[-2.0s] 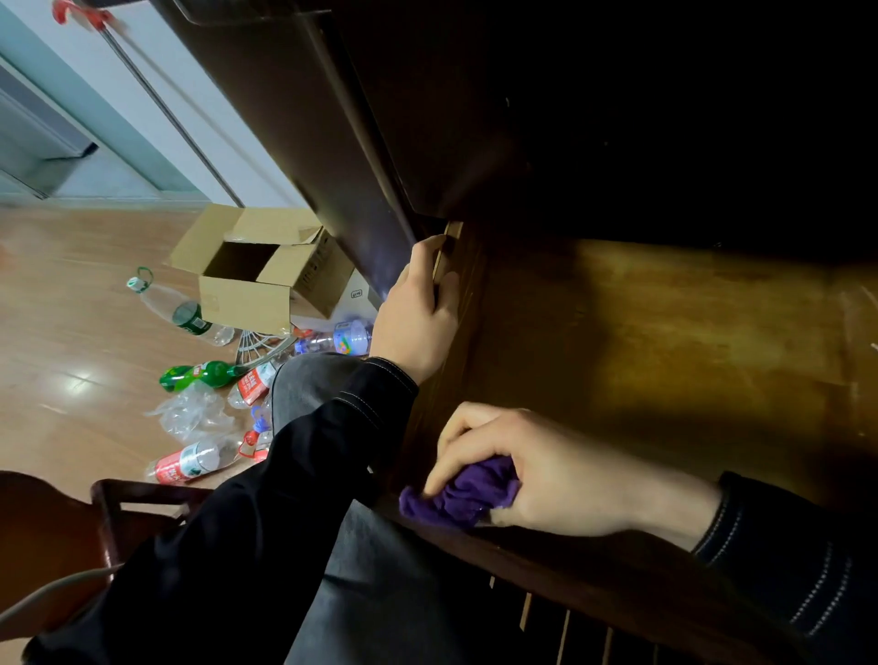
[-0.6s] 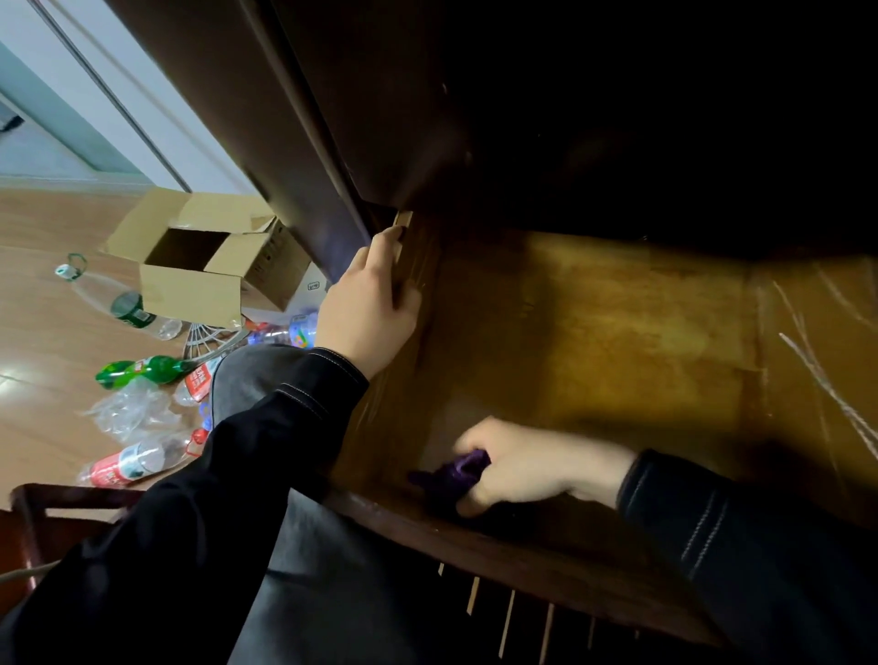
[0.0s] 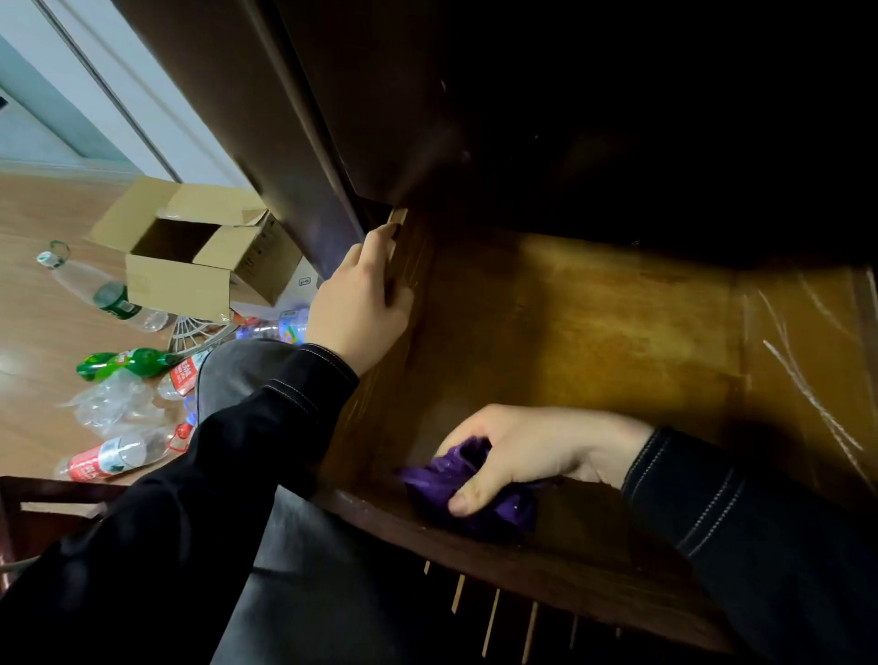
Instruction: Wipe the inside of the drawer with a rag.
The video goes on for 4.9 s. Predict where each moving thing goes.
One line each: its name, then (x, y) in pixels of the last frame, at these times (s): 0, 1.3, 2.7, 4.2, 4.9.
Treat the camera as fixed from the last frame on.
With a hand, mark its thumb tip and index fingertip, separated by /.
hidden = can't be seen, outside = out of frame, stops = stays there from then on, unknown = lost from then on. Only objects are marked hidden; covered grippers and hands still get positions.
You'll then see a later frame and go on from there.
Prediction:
purple rag: (460, 483) (476, 498) (501, 503) (558, 518) (571, 521)
left hand: (400, 282)/(391, 222) (406, 284)/(395, 223) (501, 376)/(519, 345) (508, 372)/(520, 344) (513, 375)/(526, 349)
right hand: (456, 512)/(435, 494) (485, 533)/(444, 503) (498, 534)/(475, 508) (560, 539)/(536, 511) (576, 537)/(554, 512)

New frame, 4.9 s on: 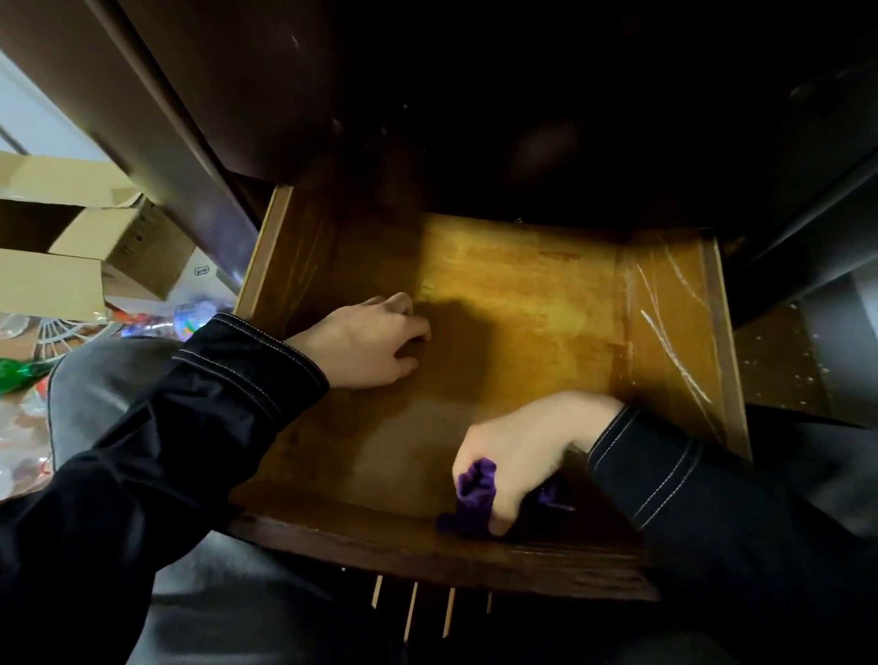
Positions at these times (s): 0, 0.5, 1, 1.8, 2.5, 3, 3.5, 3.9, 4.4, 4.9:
purple rag: (479, 496) (490, 449) (466, 404) (522, 513) (504, 503) (536, 504) (555, 505) (546, 506) (591, 505) (604, 503)
left hand: (420, 358)/(433, 331) (455, 344)/(455, 335) (476, 379)/(503, 358) (518, 531)/(531, 514) (508, 520)/(515, 522) (559, 532)/(562, 527) (577, 526)/(577, 524) (553, 521)/(554, 527) (615, 537)/(617, 534) (634, 528)/(637, 527)
right hand: (483, 511)/(464, 489) (460, 450)/(477, 432) (515, 368)/(494, 331) (606, 342)/(611, 356) (606, 341)/(608, 354) stops

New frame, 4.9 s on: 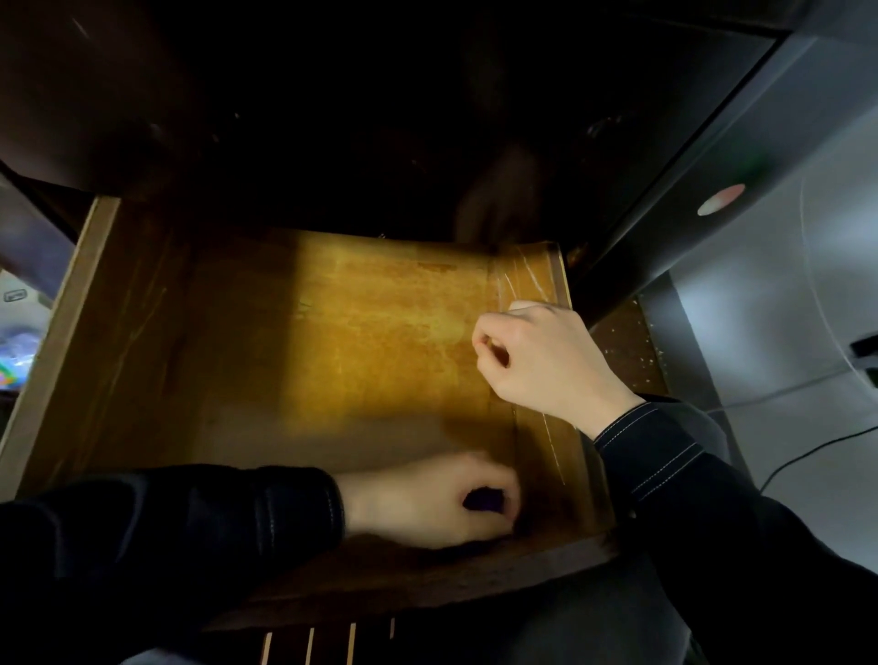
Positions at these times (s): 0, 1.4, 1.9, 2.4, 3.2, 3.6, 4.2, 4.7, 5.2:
purple rag: (484, 502) (526, 487) (516, 485) (362, 360) (280, 325) hidden hidden hidden (192, 252)
left hand: (510, 520)/(514, 519) (526, 506)/(527, 477) (517, 505)/(512, 475) (364, 335)/(371, 317) (93, 235)/(88, 221) (96, 236)/(97, 224) (93, 238)/(99, 219) (91, 234)/(95, 219) (95, 236)/(99, 235)
right hand: (481, 343)/(483, 354) (483, 340)/(483, 350) (483, 341)/(486, 352) (411, 332)/(414, 290) (259, 292)/(266, 285) (187, 225)/(199, 209) (208, 235)/(196, 234) (199, 253)/(189, 243) (191, 270)/(192, 225)

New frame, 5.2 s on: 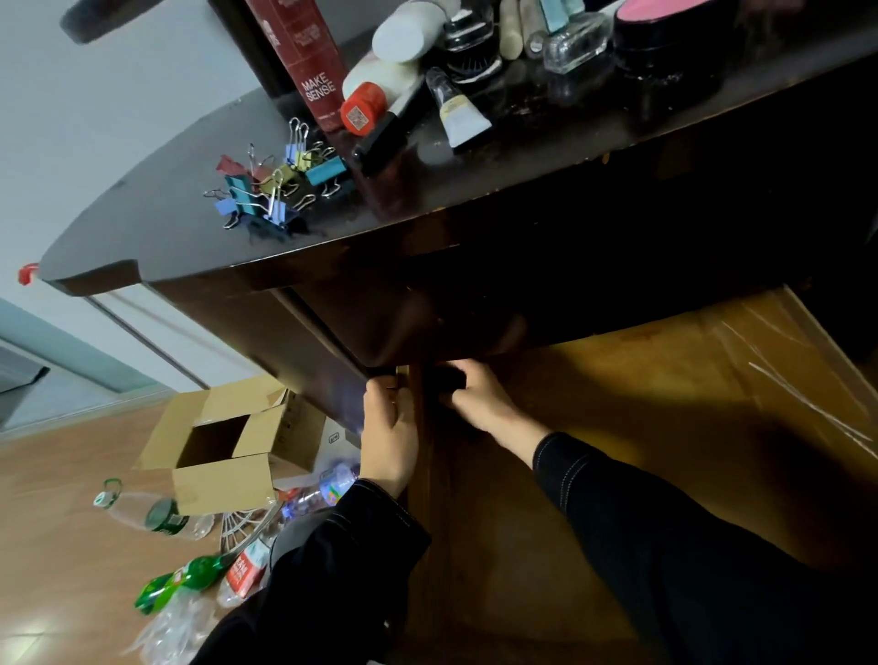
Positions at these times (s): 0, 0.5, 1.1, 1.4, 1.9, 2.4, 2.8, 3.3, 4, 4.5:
purple rag: (444, 383) (444, 387) (444, 390) (444, 390) (442, 381) (450, 411) (446, 410) (436, 413) (439, 411) (448, 434)
right hand: (447, 396)/(440, 363) (451, 401)/(438, 368) (453, 408)/(437, 378) (453, 407)/(432, 378) (452, 403)/(433, 371) (462, 425)/(438, 395) (460, 424)/(434, 389) (454, 434)/(424, 402) (450, 434)/(425, 404) (465, 449)/(437, 416)

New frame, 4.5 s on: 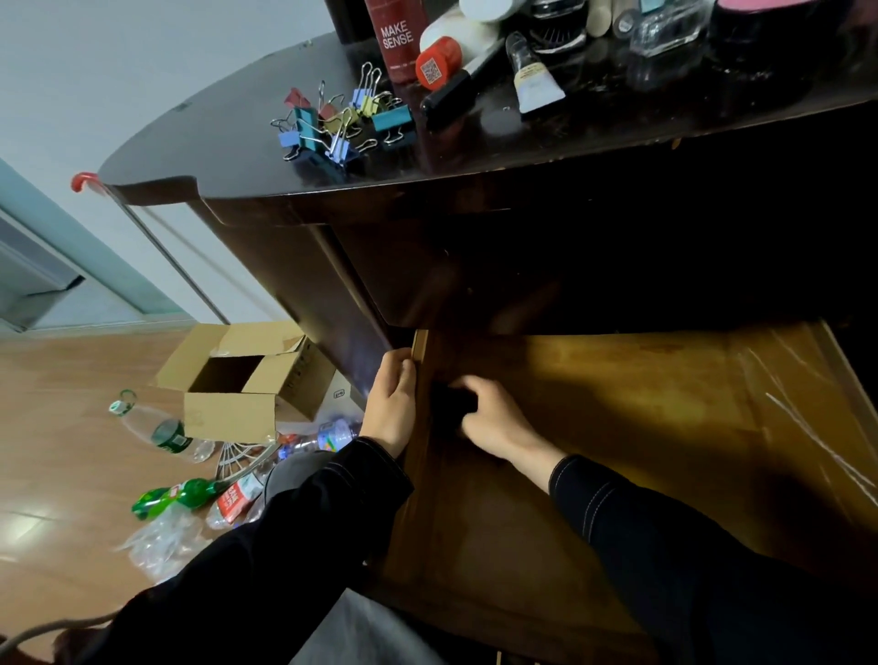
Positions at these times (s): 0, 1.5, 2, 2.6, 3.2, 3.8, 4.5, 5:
purple rag: (453, 404) (444, 388) (437, 418) (453, 420) (451, 423) (456, 454) (448, 450) (444, 454)
left hand: (410, 358)/(424, 357) (401, 380)/(419, 387) (403, 383)/(421, 391) (400, 381)/(418, 385) (402, 381)/(420, 388) (402, 382)/(420, 390) stops
right hand: (467, 422)/(446, 386) (437, 409)/(434, 376) (432, 446)/(426, 399) (443, 428)/(443, 401) (435, 438)/(429, 415) (435, 463)/(438, 435) (424, 461)/(426, 439) (425, 468)/(424, 446)

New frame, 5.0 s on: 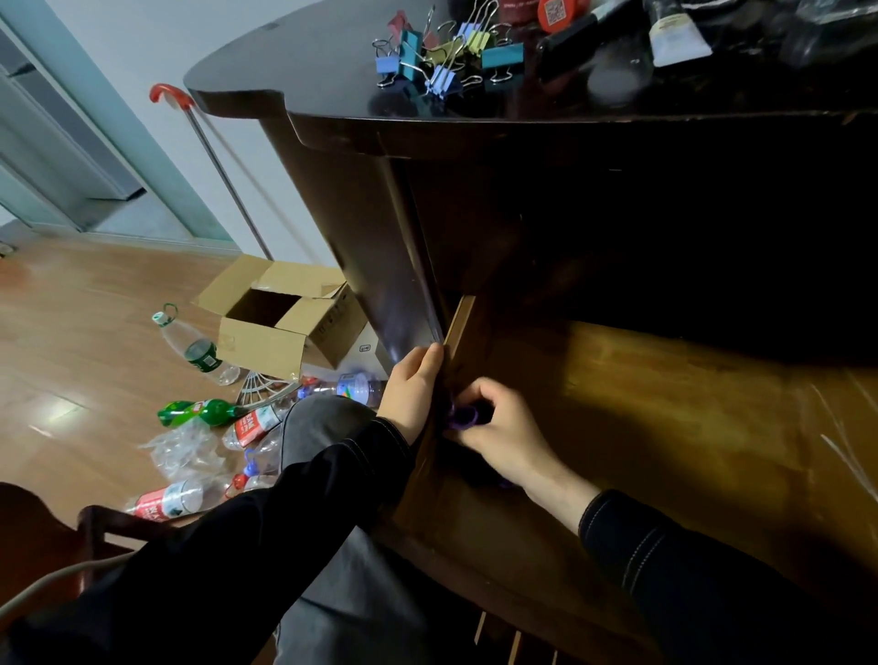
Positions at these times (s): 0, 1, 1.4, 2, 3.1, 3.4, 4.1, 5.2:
purple rag: (468, 422) (463, 443) (459, 449) (455, 463) (458, 471) (451, 456) (443, 482) (466, 500)
left hand: (441, 343)/(453, 361) (440, 340)/(454, 361) (440, 340)/(453, 362) (439, 341)/(453, 359) (442, 349)/(453, 363) (430, 394)/(443, 393) stops
right hand: (446, 432)/(450, 411) (444, 459)/(443, 433) (448, 466)/(442, 439) (445, 478)/(443, 451) (452, 478)/(445, 459) (428, 466)/(436, 452) (432, 499)/(438, 474) (454, 470)/(453, 455)

